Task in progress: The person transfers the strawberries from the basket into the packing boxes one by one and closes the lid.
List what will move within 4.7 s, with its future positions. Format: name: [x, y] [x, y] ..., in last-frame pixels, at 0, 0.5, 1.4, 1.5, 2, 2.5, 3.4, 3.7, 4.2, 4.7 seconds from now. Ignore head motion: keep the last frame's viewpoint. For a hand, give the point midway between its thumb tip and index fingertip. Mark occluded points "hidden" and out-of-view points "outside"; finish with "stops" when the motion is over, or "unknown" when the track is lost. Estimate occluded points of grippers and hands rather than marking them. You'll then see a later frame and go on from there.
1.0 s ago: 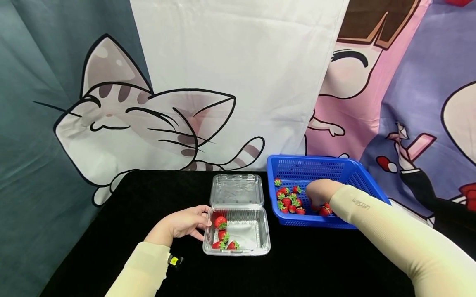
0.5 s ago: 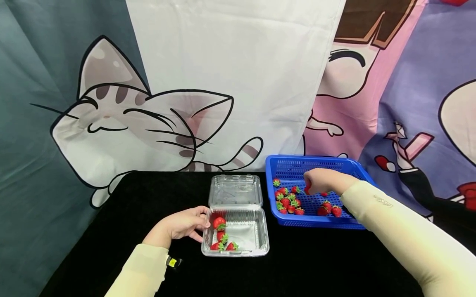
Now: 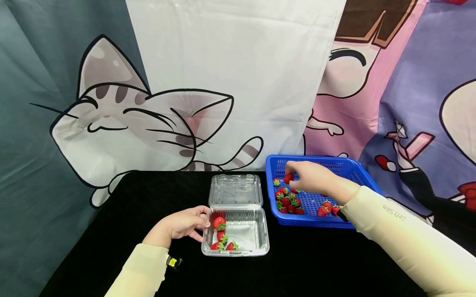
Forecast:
small red strawberry: [289, 178] [253, 215] [244, 245] stops
right hand: [289, 183] [256, 219] [245, 251] [244, 251] [244, 236] [263, 204] [287, 212] stops

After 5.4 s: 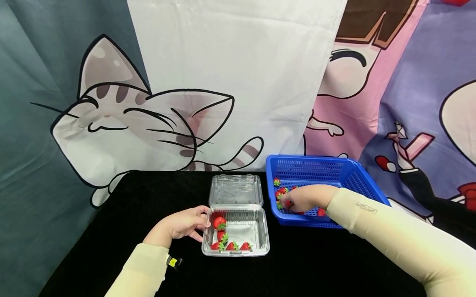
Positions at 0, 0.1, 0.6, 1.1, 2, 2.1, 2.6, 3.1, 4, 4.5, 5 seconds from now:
plump red strawberry: [286, 205] [287, 204] [285, 193] [266, 200] [255, 240] stops
right hand: [290, 212] [290, 210] [284, 197] [263, 205] [256, 245] [257, 244] [255, 243] [253, 221] [303, 210] [300, 210] [293, 211]

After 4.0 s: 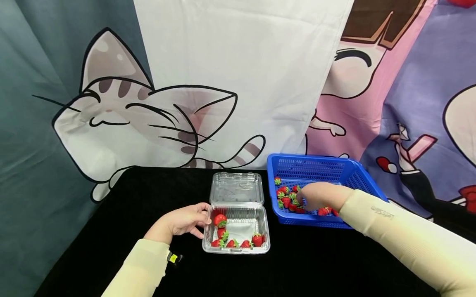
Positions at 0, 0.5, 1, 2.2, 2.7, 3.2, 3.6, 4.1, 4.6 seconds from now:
red strawberry with green leaves: [300, 210] [299, 209] [297, 208] [298, 203] [296, 187] [272, 193] [247, 217] [238, 231] [231, 234]
right hand: [304, 209] [300, 210] [294, 210] [298, 209] [292, 193] [270, 196] [244, 219] [236, 233] [229, 231]

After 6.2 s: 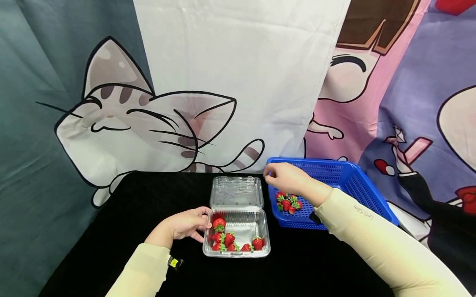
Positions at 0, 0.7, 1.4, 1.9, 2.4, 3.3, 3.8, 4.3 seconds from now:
red strawberry with green stem: [296, 192] [296, 192] [296, 192] [295, 191] [296, 190] [289, 170] [256, 195] [237, 221]
right hand: [264, 179] [293, 173] [296, 187] [295, 194] [297, 194] [289, 172] [254, 198] [234, 225]

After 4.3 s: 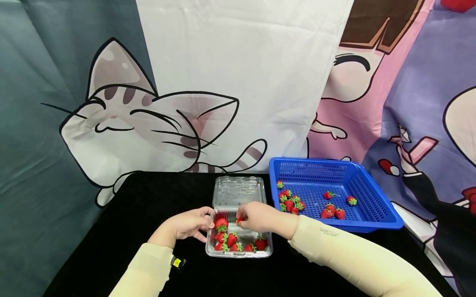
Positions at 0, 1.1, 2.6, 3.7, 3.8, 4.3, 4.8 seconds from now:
red strawberry with green stem: [239, 221] [231, 227] stops
right hand: [237, 225] [232, 224] [284, 168] [277, 185] stops

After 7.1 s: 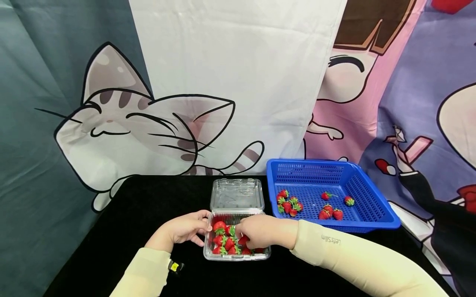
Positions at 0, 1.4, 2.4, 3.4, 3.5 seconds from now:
right hand: [244, 244] [238, 220] [279, 166] [282, 191] [282, 193]

